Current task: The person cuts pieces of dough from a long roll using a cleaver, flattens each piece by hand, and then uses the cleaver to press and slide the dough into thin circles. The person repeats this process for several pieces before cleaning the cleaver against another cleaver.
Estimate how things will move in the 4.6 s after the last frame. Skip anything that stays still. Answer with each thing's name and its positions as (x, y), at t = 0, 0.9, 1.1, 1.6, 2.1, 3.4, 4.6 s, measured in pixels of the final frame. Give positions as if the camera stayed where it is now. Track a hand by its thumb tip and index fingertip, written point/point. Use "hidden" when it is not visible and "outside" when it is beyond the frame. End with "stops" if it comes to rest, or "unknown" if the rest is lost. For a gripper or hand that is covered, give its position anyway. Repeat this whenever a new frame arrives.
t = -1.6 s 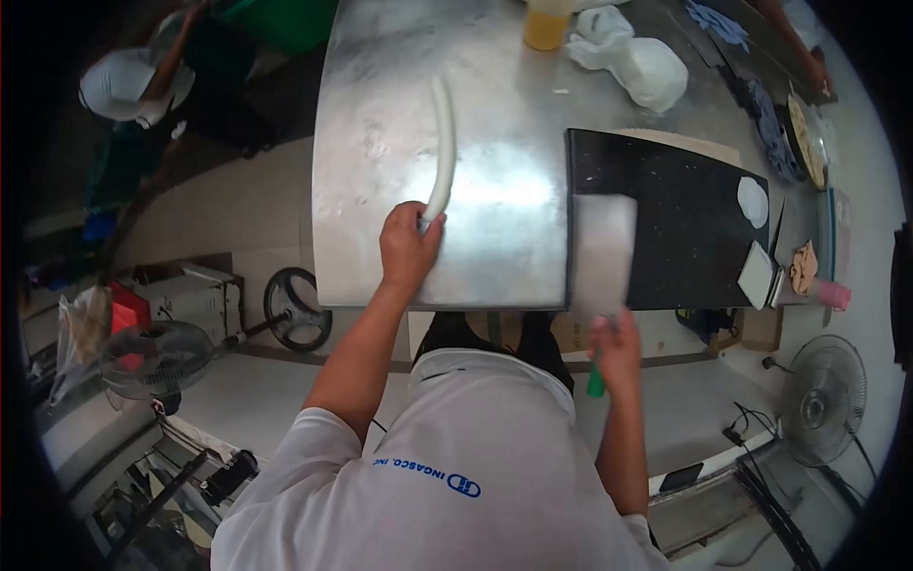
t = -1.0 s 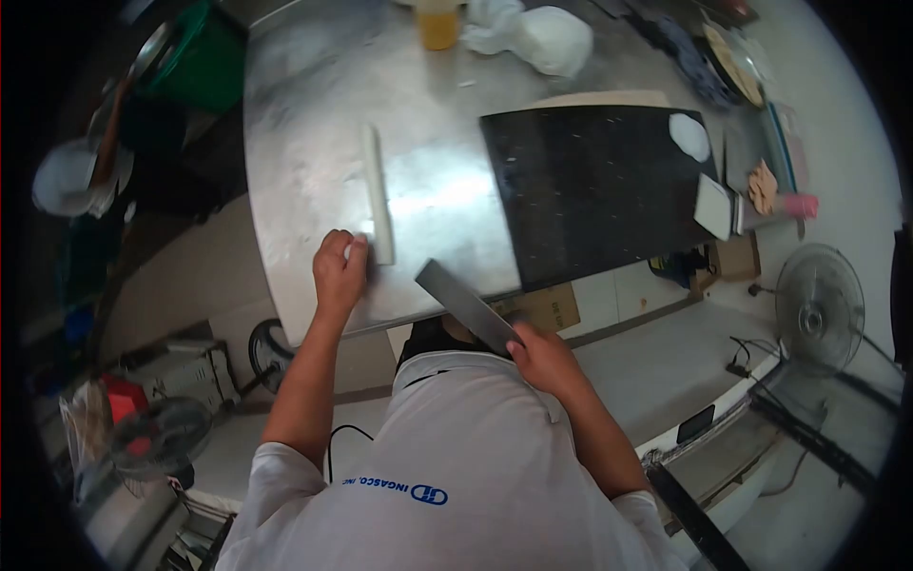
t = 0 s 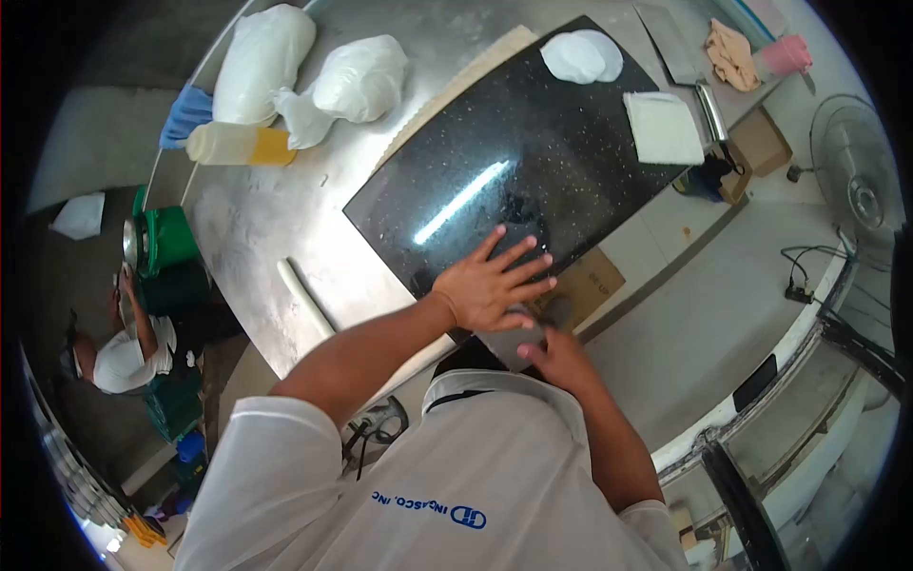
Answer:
green-handled cleaver: (511, 335) (530, 332) (538, 269) (546, 268) (549, 285) (523, 307) (441, 305)
long white dough roll: (304, 298) (304, 298) (304, 298) (304, 298) (304, 298) (304, 298) (287, 337)
small white dough piece: hidden (477, 273) (477, 273) (477, 273) (477, 273) (542, 311) (570, 59)
left hand: (526, 317)/(549, 274) (543, 332)/(570, 295) (552, 249)/(570, 207) (562, 247)/(580, 201) (573, 259)/(594, 210) (529, 323)/(541, 299) (346, 351)/(332, 354)
right hand: (521, 346)/(535, 323) (528, 358)/(562, 326) (541, 299)/(572, 267) (550, 300)/(576, 267) (552, 311)/(582, 275) (532, 354)/(548, 341) (467, 341)/(473, 333)

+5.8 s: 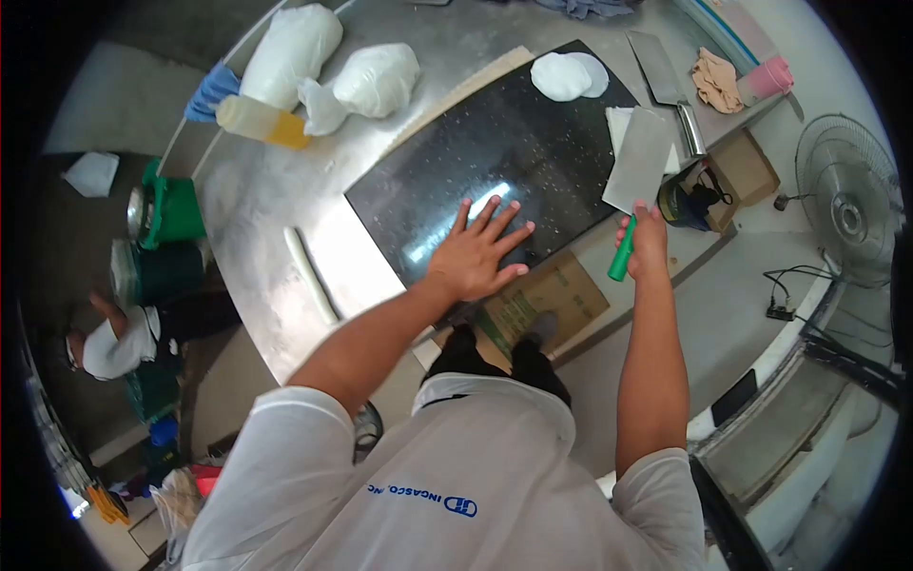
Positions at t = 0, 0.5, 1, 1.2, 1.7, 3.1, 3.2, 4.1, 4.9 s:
green-handled cleaver: (636, 171) (492, 295) (514, 266) (492, 322) (510, 331) (560, 239) (501, 261) (615, 254) (476, 258)
small white dough piece: hidden (464, 258) (464, 258) (464, 258) (464, 258) (464, 258) (463, 264) (563, 97) (552, 84)
left hand: (525, 269)/(529, 223) (519, 279)/(546, 244) (521, 265)/(557, 235) (502, 318)/(536, 290) (524, 319)/(552, 283) (541, 203)/(553, 158) (480, 199)/(481, 156) (534, 81)/(525, 69) (342, 314)/(325, 318)
right hand: (642, 195)/(636, 205) (506, 306)/(518, 297) (510, 294)/(546, 273) (487, 350)/(525, 322) (508, 359)/(537, 335) (542, 278)/(572, 270) (486, 304)/(518, 291) (619, 305)/(629, 294) (485, 299)/(489, 295)

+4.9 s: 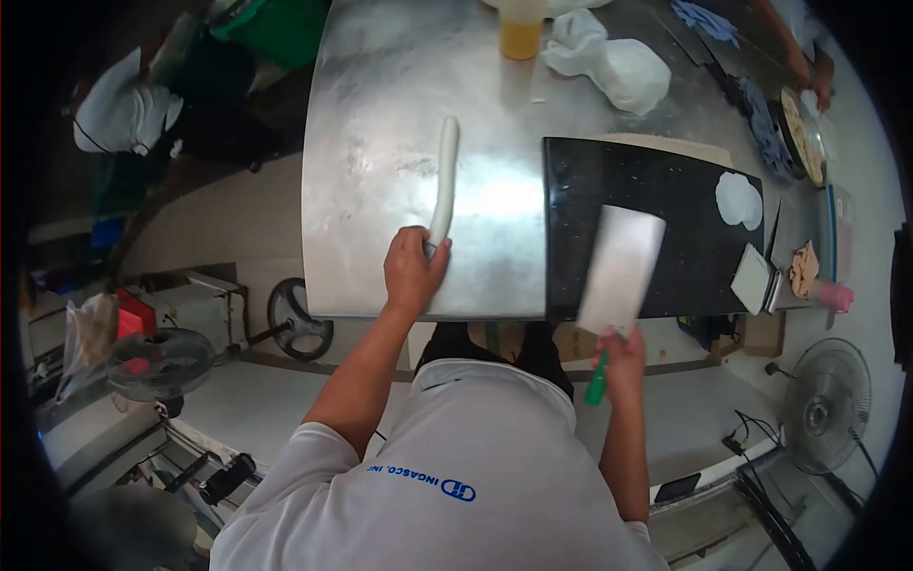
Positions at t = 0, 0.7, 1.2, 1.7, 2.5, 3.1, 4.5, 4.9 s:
green-handled cleaver: (619, 283) (546, 350) (732, 293) (608, 321) (598, 348) (634, 327) (641, 306) (637, 320)
long white dough roll: (447, 180) (464, 162) stops
left hand: (446, 241)/(425, 233) (485, 226)/(470, 237) (643, 319)/(666, 289) (632, 321)/(661, 303) (610, 354)/(641, 347) (654, 327)/(680, 314) (667, 297)/(692, 276) (653, 315)/(679, 307)
right hand: (608, 320)/(607, 317) (563, 390)/(572, 380) (723, 309)/(713, 313) (608, 339)/(606, 337) (581, 364)/(605, 362) (626, 342)/(645, 337) (630, 321)/(638, 316) (626, 333)/(641, 330)

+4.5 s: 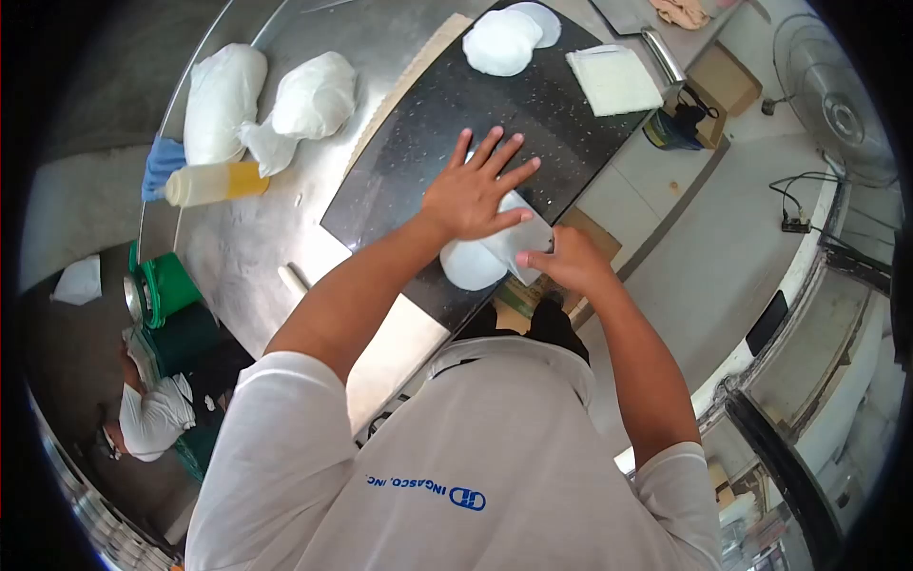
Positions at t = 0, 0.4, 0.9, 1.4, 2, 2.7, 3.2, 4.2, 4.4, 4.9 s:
green-handled cleaver: (519, 240) (527, 256) (541, 251) (482, 254) (475, 302) (604, 216) (477, 240) (418, 328) (434, 306) (408, 235)
small white dough piece: (472, 261) (472, 261) (472, 261) (480, 254) (476, 317) (479, 57) stops
left hand: (529, 210)/(536, 160) (534, 239)/(558, 199) (552, 241)/(576, 196) (474, 244)/(460, 216) (467, 303)/(467, 283) (455, 118)/(429, 99) (468, 269)/(456, 267) (347, 332)/(339, 330) (344, 339)/(340, 329) (491, 332)/(472, 305)
right hand: (525, 260)/(542, 239) (527, 277)/(555, 250) (543, 280)/(571, 238) (486, 300)/(515, 268) (492, 342)/(510, 317) (627, 262)/(632, 246) (514, 267)/(510, 240) (442, 360)/(443, 345) (457, 352)/(461, 334) (601, 80)/(605, 70)

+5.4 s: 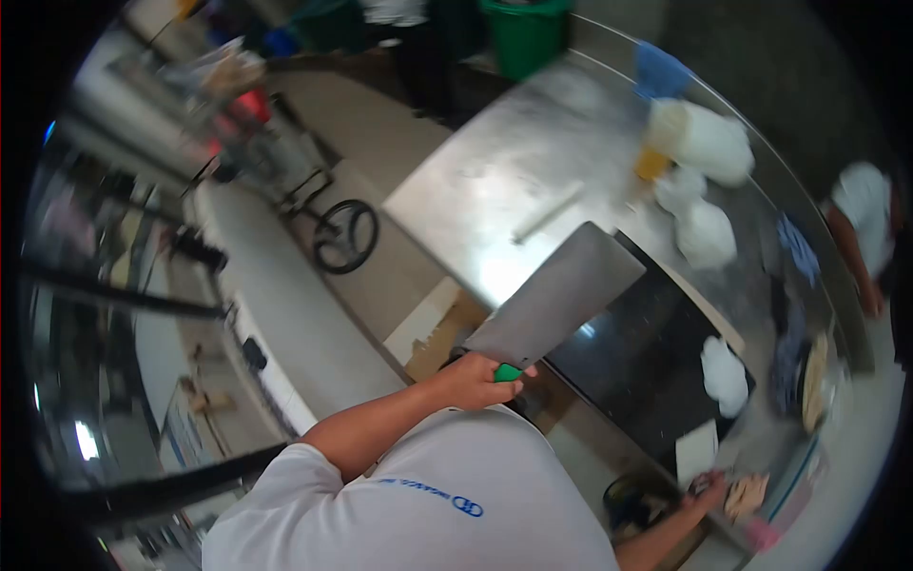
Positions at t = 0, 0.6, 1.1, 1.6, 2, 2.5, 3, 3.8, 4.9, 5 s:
green-handled cleaver: (553, 303) (378, 271) (330, 319) (324, 331) (323, 323) (314, 297) (380, 285) (382, 307) (387, 281) (392, 281)
steel-handled cleaver: (656, 390) (441, 243) (345, 259) (321, 275) (325, 285) (335, 167) (429, 231) (403, 256) (391, 232) (393, 229)
left hand: (516, 382)/(527, 363) (381, 324)/(399, 309) (343, 350)/(355, 332) (339, 360)/(349, 342) (335, 363)/(347, 344) (329, 354)/(335, 332) (371, 336)/(391, 323) (379, 332)/(387, 335) (390, 296)/(398, 312) (396, 301)/(403, 315)
right hand: (714, 469)/(713, 469) (446, 277)/(451, 271) (361, 268)/(366, 260) (333, 276)/(337, 269) (335, 290)/(342, 283) (340, 192)/(350, 189) (425, 257)/(434, 254) (419, 271)/(430, 265) (407, 241)/(420, 233) (411, 237)/(423, 229)

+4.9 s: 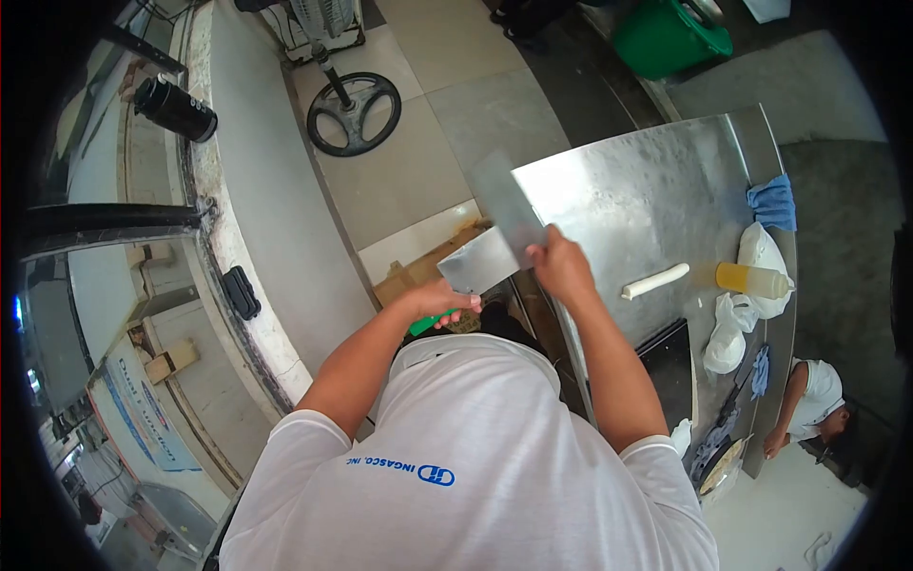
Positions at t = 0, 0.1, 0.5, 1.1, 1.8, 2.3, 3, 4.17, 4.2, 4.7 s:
green-handled cleaver: (476, 267) (478, 266) (480, 273) (454, 286) (474, 236) (479, 231) (473, 229) (397, 234) (391, 231) (454, 207)
steel-handled cleaver: (514, 217) (517, 214) (528, 203) (441, 248) (571, 228) (554, 214) (539, 215) (589, 208) (599, 211) (718, 230)
left hand: (482, 295)/(474, 307) (483, 299)/(476, 309) (482, 304)/(477, 309) (464, 324)/(459, 325) (420, 227)/(427, 218) (421, 231)/(429, 220) (420, 225)/(427, 215) (385, 287)/(389, 271) (383, 292)/(387, 274) (479, 289)/(474, 254)
right hand: (533, 245)/(549, 241) (540, 242)/(555, 239) (531, 232)/(543, 221) (473, 271)/(485, 254) (563, 257)/(577, 254) (551, 249)/(571, 247) (542, 248)/(560, 243) (587, 241)/(599, 240) (592, 240)/(602, 240) (707, 233)/(710, 237)

